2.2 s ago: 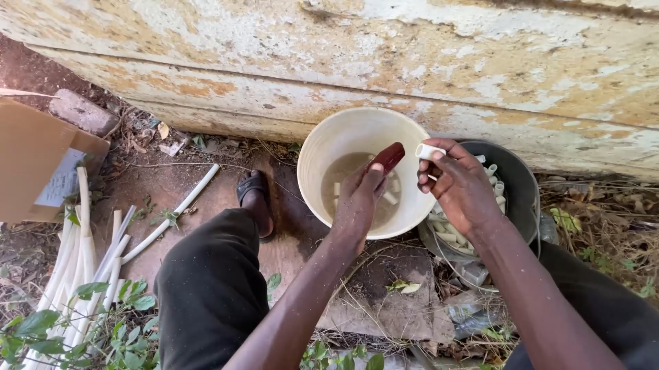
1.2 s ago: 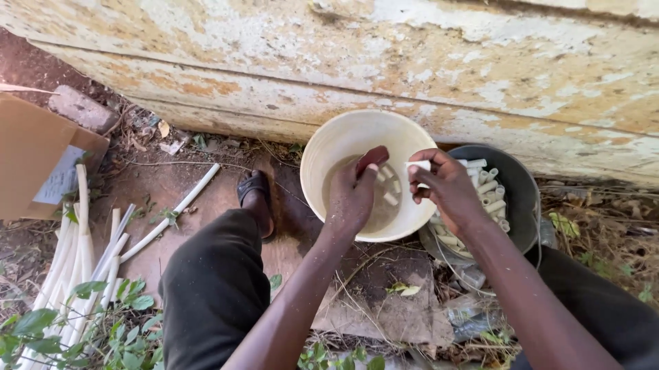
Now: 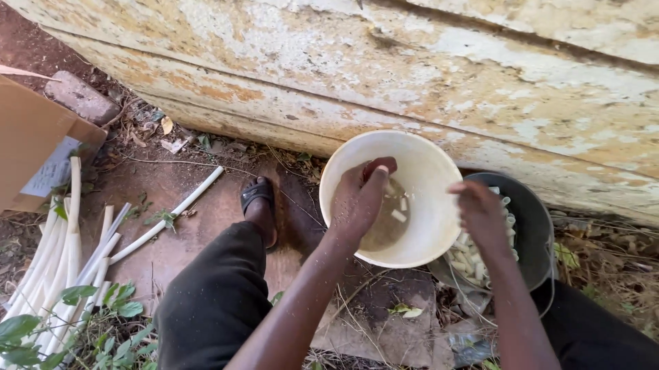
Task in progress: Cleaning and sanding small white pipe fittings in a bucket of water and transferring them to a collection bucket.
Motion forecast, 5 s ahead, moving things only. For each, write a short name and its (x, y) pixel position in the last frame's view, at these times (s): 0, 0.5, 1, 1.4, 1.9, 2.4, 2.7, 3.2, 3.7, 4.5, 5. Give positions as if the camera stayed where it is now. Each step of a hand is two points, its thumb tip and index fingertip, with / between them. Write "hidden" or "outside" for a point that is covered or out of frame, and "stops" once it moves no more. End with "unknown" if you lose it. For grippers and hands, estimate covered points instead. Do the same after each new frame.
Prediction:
dark red sandpaper piece: (380, 166) (377, 172) (370, 166) (371, 163) (372, 168) (379, 165) (393, 170) (399, 170) (404, 169) (397, 165) (412, 165)
handful of small white pipe fittings: hidden hidden hidden hidden (410, 205) (429, 189) (435, 175) (417, 183) (419, 179) (446, 178) (429, 185)
left hand: (384, 169)/(393, 165) (385, 173)/(389, 171) (376, 162)/(385, 169) (375, 161)/(376, 173) (377, 166)/(381, 168) (368, 159)/(367, 162) (380, 167)/(382, 168) (384, 172)/(403, 173) (386, 171)/(400, 168) (383, 159)/(381, 161) (399, 171)/(406, 164)
right hand: (463, 201)/(453, 190) (447, 200)/(440, 188) (362, 206)/(360, 204) (368, 242)/(370, 240) (416, 207)/(398, 186) (433, 173)/(419, 178) (421, 176)/(421, 167) (404, 183)/(406, 176) (407, 179)/(410, 171) (447, 164)/(429, 161) (413, 180)/(413, 169)

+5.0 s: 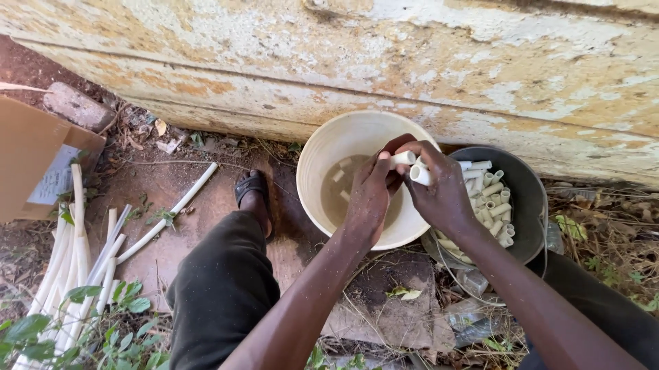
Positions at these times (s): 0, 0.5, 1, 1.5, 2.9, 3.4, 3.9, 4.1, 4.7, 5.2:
dark red sandpaper piece: (396, 148) (394, 147) (394, 153) (392, 144) (391, 137) (389, 146) (383, 145) (389, 148) (380, 142) (381, 143)
handful of small white pipe fittings: (413, 166) (413, 163) (439, 148) (405, 164) (413, 153) (424, 142) (424, 150) (419, 151) (431, 149) (427, 158)
left hand: (381, 155)/(392, 147) (386, 148)/(399, 136) (378, 155)/(384, 152) (369, 152)/(387, 147) (381, 155)/(393, 143) (377, 158)/(386, 151) (369, 151)/(376, 143) (383, 156)/(387, 148) (366, 148)/(370, 144) (370, 151)/(372, 147)
right hand: (397, 163)/(396, 152) (402, 161)/(400, 150) (428, 141)/(425, 131) (391, 164)/(399, 159) (401, 147)/(406, 153) (412, 143)/(419, 141) (405, 148)/(409, 138) (402, 149)/(415, 140) (418, 147)/(421, 134) (415, 149)/(402, 134)

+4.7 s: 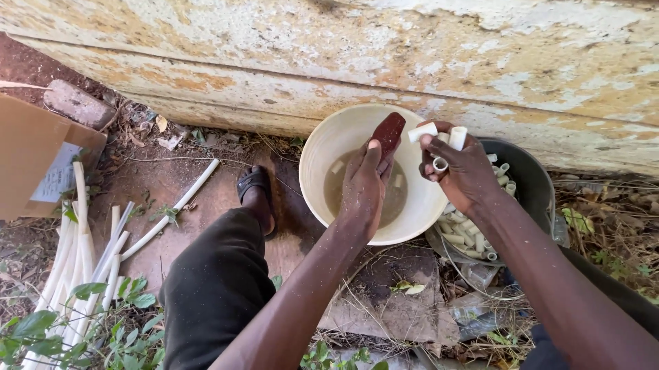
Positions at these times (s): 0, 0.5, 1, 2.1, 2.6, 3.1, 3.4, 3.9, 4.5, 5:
dark red sandpaper piece: (386, 136) (387, 137) (398, 134) (389, 134) (395, 134) (390, 136) (402, 136) (401, 135) (346, 140) (334, 140)
handful of small white pipe fittings: (439, 143) (434, 152) (434, 149) (448, 146) (410, 155) (404, 163) (409, 170) (417, 163) (378, 176) (393, 174)
left hand: (372, 142)/(376, 138) (376, 145)/(378, 140) (390, 147)/(393, 138) (374, 141)/(379, 137) (388, 150)/(397, 139) (372, 148)/(389, 146) (396, 147)/(401, 132) (384, 148)/(398, 145) (331, 144)/(330, 150) (319, 142)/(330, 148)
right hand: (425, 140)/(428, 128) (422, 142)/(409, 127) (416, 144)/(418, 134) (441, 130)/(428, 129) (413, 154)/(410, 139) (402, 170)/(394, 148) (396, 171)/(393, 163) (402, 161)/(410, 150) (375, 177)/(374, 179) (365, 190)/(359, 182)

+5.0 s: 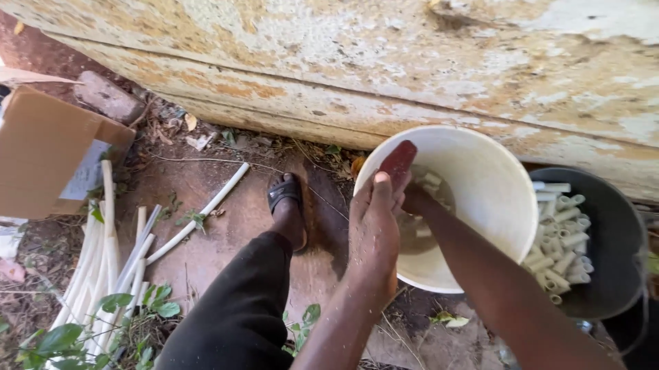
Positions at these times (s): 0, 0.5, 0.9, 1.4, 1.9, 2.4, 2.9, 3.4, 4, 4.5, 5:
dark red sandpaper piece: (396, 163) (418, 175) (481, 178) (449, 167) (433, 165) (421, 166) (410, 168) (405, 165) (439, 171) (470, 167) (479, 174)
handful of small white pipe fittings: (441, 194) (484, 203) (490, 189) (554, 178) (569, 189) (503, 208) (435, 208) (410, 219) (474, 193) (480, 188) (485, 179)
left hand: (384, 169)/(386, 169) (409, 185)/(417, 165) (473, 193)/(490, 168) (438, 179)/(438, 170) (425, 168)/(415, 162) (412, 168)/(405, 163) (399, 175)/(394, 173) (393, 166)/(394, 168) (424, 176)/(424, 171) (452, 179)/(478, 186) (458, 181)/(481, 195)
right hand: (396, 200)/(389, 190) (472, 193)/(455, 191) (480, 180)/(473, 183) (546, 173)/(536, 172) (595, 157)/(554, 158) (525, 154)/(482, 186) (430, 187)/(422, 193) (392, 207)/(392, 197) (464, 193)/(459, 184) (470, 189)/(469, 186) (471, 179)/(474, 172)

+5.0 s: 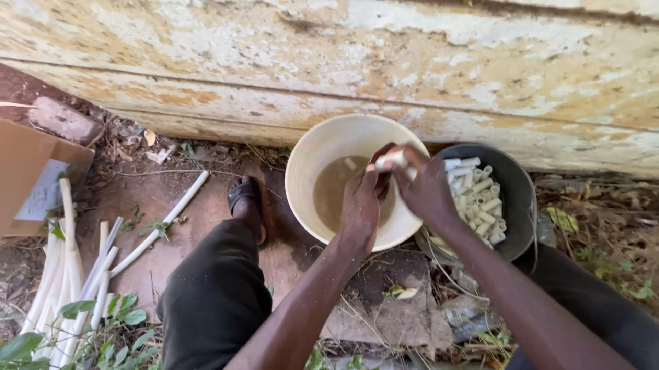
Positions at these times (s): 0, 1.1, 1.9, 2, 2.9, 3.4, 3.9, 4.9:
dark red sandpaper piece: (383, 158) (369, 160) (365, 161) (365, 160) (374, 148) (378, 153) (373, 151) (367, 153)
handful of small white pipe fittings: (395, 163) (389, 157) (420, 166) (416, 167) (398, 158) (421, 153) (412, 169) (412, 166)
left hand: (367, 166)/(389, 176) (357, 158)/(380, 167) (350, 159)/(349, 165) (348, 156)/(346, 166) (363, 164)/(374, 151) (364, 167)/(371, 158) (355, 162)/(361, 158) (352, 164)/(356, 162)
right hand: (384, 165)/(386, 159) (380, 155)/(378, 149) (416, 143)/(405, 146) (409, 147)/(398, 151) (391, 162)/(388, 153) (408, 144)/(405, 141) (404, 148)/(395, 142) (416, 136)/(400, 150)

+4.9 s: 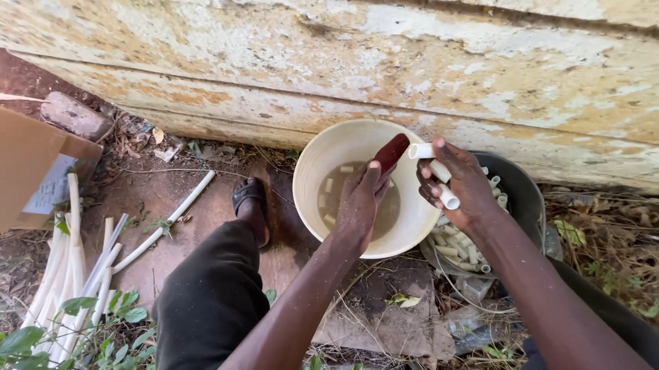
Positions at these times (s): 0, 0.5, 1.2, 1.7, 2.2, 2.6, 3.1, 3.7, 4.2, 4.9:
dark red sandpaper piece: (389, 154) (389, 157) (390, 150) (395, 146) (389, 156) (388, 159) (368, 169) (353, 150) (363, 154) (376, 158)
handful of small white pipe fittings: (436, 170) (413, 165) (406, 160) (424, 205) (413, 166) (405, 179) (401, 175) (389, 194) (383, 206) (501, 204)
left hand: (374, 164)/(376, 162) (376, 162)/(389, 157) (372, 167)/(379, 159) (383, 166)/(390, 150) (374, 166)/(386, 166) (375, 169)/(383, 168) (356, 168)/(357, 171) (337, 151)/(350, 156) (352, 155)/(357, 158) (362, 157)/(374, 156)
right hand: (442, 139)/(424, 152) (401, 171)/(408, 159) (418, 149)/(407, 168) (407, 163)/(402, 174) (408, 162)/(408, 154) (396, 177)/(392, 173) (398, 179)/(397, 173) (356, 184)/(363, 187) (379, 210)/(389, 204) (488, 190)/(480, 173)

